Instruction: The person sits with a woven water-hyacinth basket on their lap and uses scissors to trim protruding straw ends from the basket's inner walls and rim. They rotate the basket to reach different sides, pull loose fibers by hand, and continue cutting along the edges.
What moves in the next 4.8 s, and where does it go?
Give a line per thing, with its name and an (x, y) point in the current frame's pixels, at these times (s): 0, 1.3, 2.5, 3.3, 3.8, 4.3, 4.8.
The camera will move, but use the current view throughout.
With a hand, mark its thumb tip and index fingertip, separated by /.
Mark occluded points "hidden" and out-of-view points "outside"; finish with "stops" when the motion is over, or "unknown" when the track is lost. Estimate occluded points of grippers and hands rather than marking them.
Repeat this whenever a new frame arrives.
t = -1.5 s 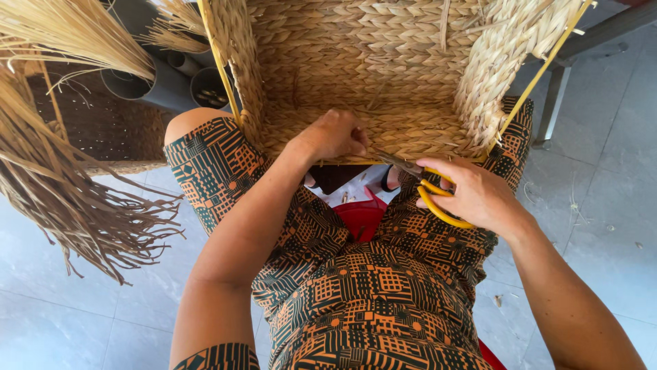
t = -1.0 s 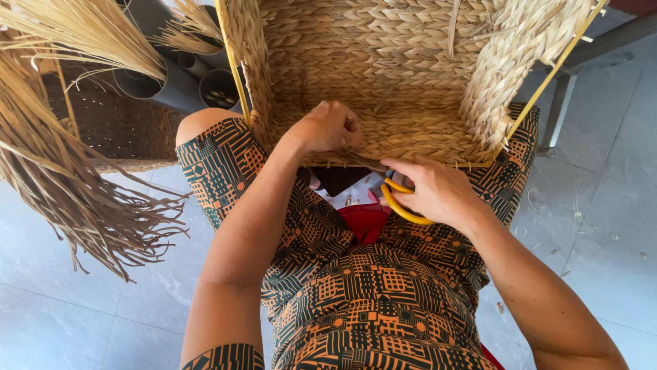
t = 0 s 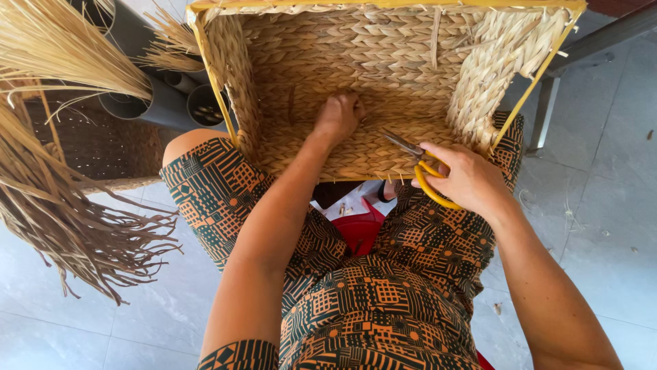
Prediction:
yellow-handled scissors: (425, 161) (406, 143) (402, 147) (397, 141) (400, 138) (355, 150) (343, 148)
left hand: (362, 112)/(358, 108) (336, 117)/(337, 111) (354, 98)/(349, 95) (361, 117)/(361, 108) (345, 88)/(333, 79) (294, 112)/(293, 111) (289, 97)/(290, 93)
right hand: (415, 182)/(425, 146) (400, 166)/(406, 131) (397, 163)/(401, 139) (391, 160)/(399, 132) (394, 156)/(399, 131) (352, 171)/(353, 135) (343, 160)/(343, 139)

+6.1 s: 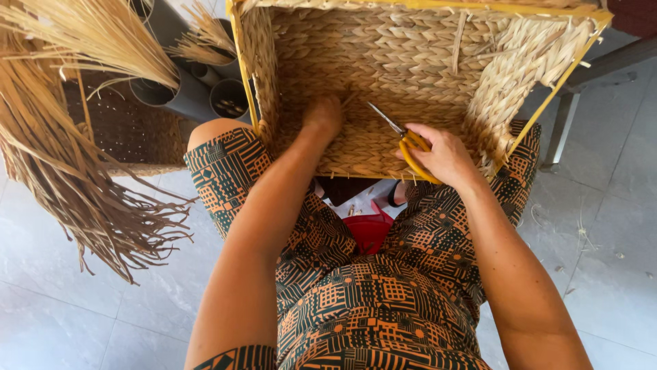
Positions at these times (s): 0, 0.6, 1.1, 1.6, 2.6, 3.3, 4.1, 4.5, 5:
woven water-hyacinth basket: (388, 84) (388, 84) (388, 84) (388, 84) (370, 84) (367, 87) (371, 86) (380, 85) (380, 81)
yellow-handled scissors: (407, 139) (402, 141) (385, 140) (541, 157) (518, 164) (512, 207) (523, 166) (516, 161) (506, 173)
left hand: (333, 110)/(330, 103) (331, 96)/(324, 93) (330, 105)/(328, 102) (353, 109)/(345, 85) (420, 194)/(447, 151) (462, 163)/(456, 161) (459, 146)/(453, 144) (463, 147)/(457, 144) (450, 133)/(449, 131)
right hand: (397, 155)/(410, 126) (396, 156)/(402, 130) (384, 153)/(387, 129) (523, 170)/(535, 141) (507, 175)/(520, 147) (508, 232)/(520, 196) (518, 178)/(521, 166) (516, 174)/(523, 165) (516, 186)/(514, 167)

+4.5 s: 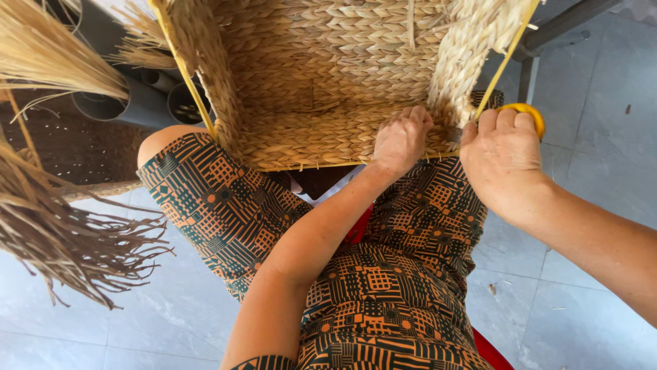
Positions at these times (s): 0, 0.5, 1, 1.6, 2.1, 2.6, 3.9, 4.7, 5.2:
woven water-hyacinth basket: (339, 70) (338, 65) (341, 66) hidden hidden (361, 62) stops
yellow-handled scissors: (480, 131) (473, 144) (470, 138) (432, 185) (446, 185) (438, 180) (440, 178) (391, 159) (390, 155)
left hand: (429, 123)/(423, 121) (414, 111)/(413, 109) (221, 97)/(172, 53) unknown
right hand: (482, 144)/(487, 134) (483, 156)/(480, 137) (468, 149)/(474, 119) (427, 199)/(435, 167) (442, 194)/(447, 165) (436, 188)/(438, 161) (438, 196)/(441, 161) (386, 180)/(399, 140) (383, 172)/(399, 150)

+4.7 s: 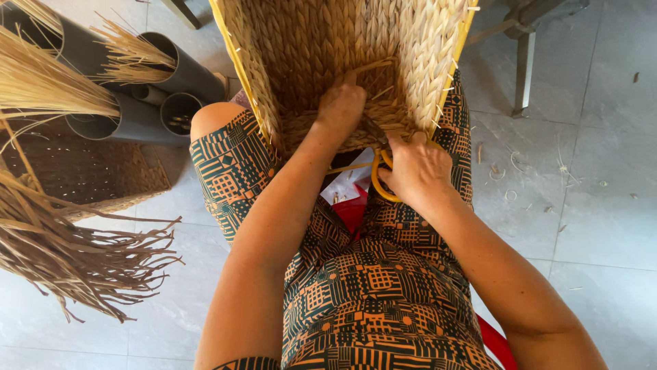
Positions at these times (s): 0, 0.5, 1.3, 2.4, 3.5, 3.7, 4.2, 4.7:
yellow-handled scissors: (386, 152) (385, 148) (382, 145) (394, 153) (370, 136) (370, 137) (370, 134) (372, 130)
left hand: (352, 101)/(352, 99) (355, 101)/(357, 98) (354, 94)/(356, 95) (360, 95)/(364, 90) (359, 89)/(363, 83) (358, 90)/(357, 85) (357, 89)/(357, 84) (355, 80)/(360, 79)
right hand: (382, 174)/(392, 132) (379, 166)/(395, 142) (379, 168)/(396, 129) (389, 171)/(402, 132) (364, 153)/(383, 128) (365, 155)/(384, 130) (368, 147)/(380, 128) (376, 138)/(385, 133)

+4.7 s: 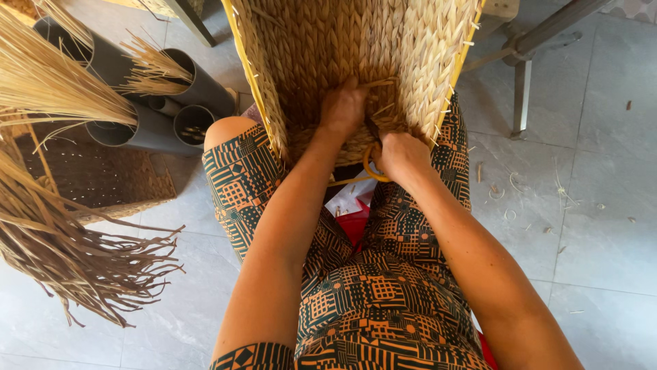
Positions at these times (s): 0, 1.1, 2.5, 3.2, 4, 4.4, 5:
yellow-handled scissors: (376, 147) (378, 150) (380, 155) (384, 152) (400, 120) (397, 116) (403, 131)
left hand: (360, 100)/(365, 99) (359, 105)/(358, 104) (351, 84)/(352, 78) (362, 113)/(364, 110) (360, 97)/(362, 91) (359, 91)/(360, 89) (388, 86)/(384, 76)
right hand: (379, 155)/(388, 151) (373, 162)/(383, 150) (370, 170)/(387, 142) (376, 168)/(390, 137) (400, 118)/(395, 127) (394, 115)/(391, 117) (401, 136)/(398, 135)

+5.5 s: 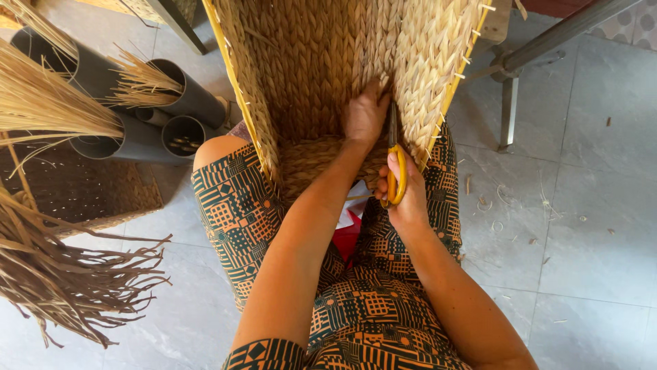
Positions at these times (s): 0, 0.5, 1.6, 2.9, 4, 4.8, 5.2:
yellow-handled scissors: (394, 150) (392, 146) (389, 140) (397, 184) (357, 163) (362, 167) (376, 178)
left hand: (390, 94)/(380, 83) (383, 99)/(382, 96) (384, 96)/(383, 97) (357, 130)/(358, 128) (329, 112)/(331, 111) (323, 112)/(325, 110) (330, 128)/(331, 130)
right hand: (394, 157)/(390, 150) (396, 149)/(389, 151) (385, 142)/(384, 137) (400, 200)/(399, 177) (352, 179)/(362, 155) (360, 185)/(371, 163) (372, 197)/(380, 162)

